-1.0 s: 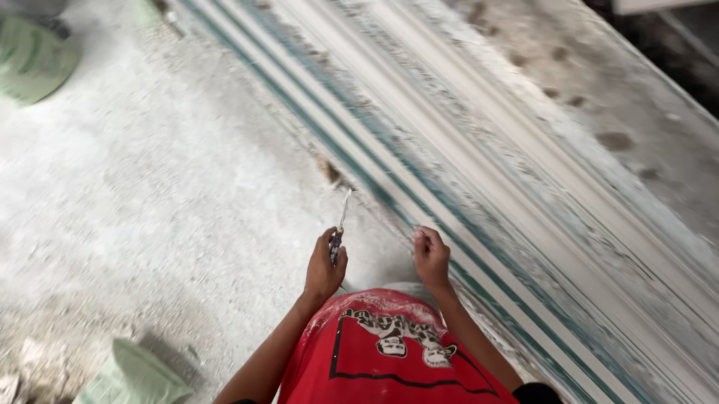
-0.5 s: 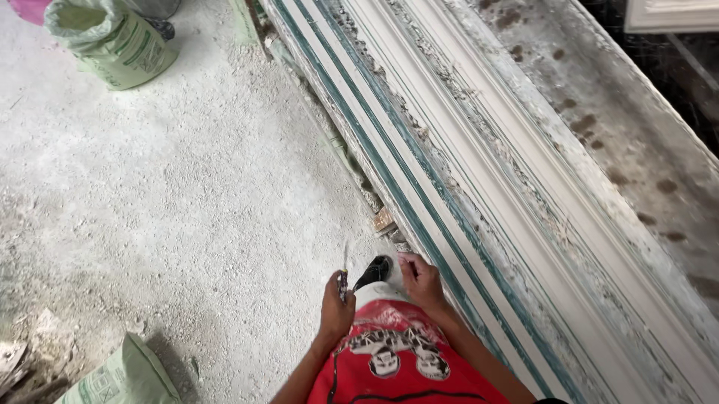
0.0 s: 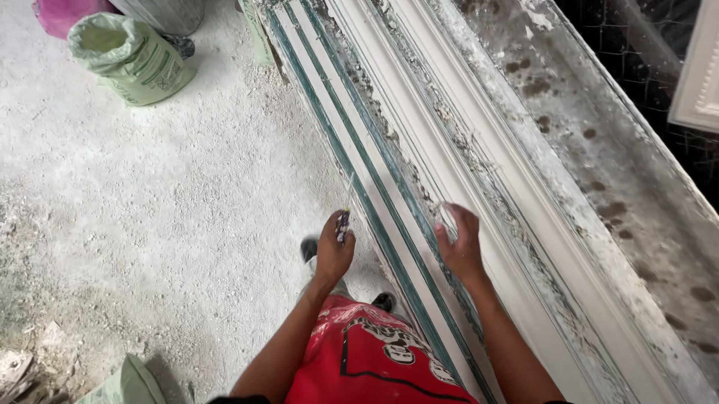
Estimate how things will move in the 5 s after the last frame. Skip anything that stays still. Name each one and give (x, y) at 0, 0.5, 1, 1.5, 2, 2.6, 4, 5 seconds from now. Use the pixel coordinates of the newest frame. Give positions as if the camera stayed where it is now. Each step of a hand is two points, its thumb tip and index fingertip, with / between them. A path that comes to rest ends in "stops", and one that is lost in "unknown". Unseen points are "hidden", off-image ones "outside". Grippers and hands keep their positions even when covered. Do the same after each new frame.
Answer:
metal scraper with dark handle: (346, 210) (379, 123) (363, 100) (351, 79) (325, 37) (327, 24) (354, 96) (414, 221)
left hand: (349, 232)/(339, 212) (384, 150)/(372, 134) (365, 113)/(352, 95) (353, 101)/(343, 84) (333, 67)/(324, 49) (339, 31)/(325, 16) (335, 94)/(350, 101) (394, 216)/(408, 223)
right hand: (439, 225)/(446, 204) (433, 189)/(458, 179) (433, 194)/(459, 183) (433, 199)/(460, 189) (431, 200)/(458, 189) (430, 189)/(456, 180) (380, 256)/(416, 291) (378, 245)/(415, 278)

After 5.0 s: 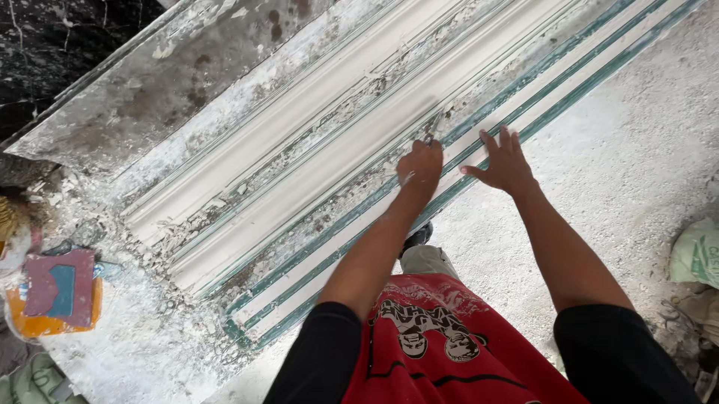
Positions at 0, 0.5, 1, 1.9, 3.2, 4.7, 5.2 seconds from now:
metal scraper with dark handle: (428, 137) (368, 179) (413, 135) (470, 99) outside outside outside
left hand: (428, 158)/(429, 143) (372, 210)/(369, 188) (407, 163)/(414, 143) (470, 129)/(470, 109) (590, 19)/(586, 10) outside outside
right hand: (457, 170)/(481, 127) (448, 177)/(470, 136) (515, 119)/(528, 87) (533, 105)/(560, 68) (688, 52)/(678, 51) outside outside

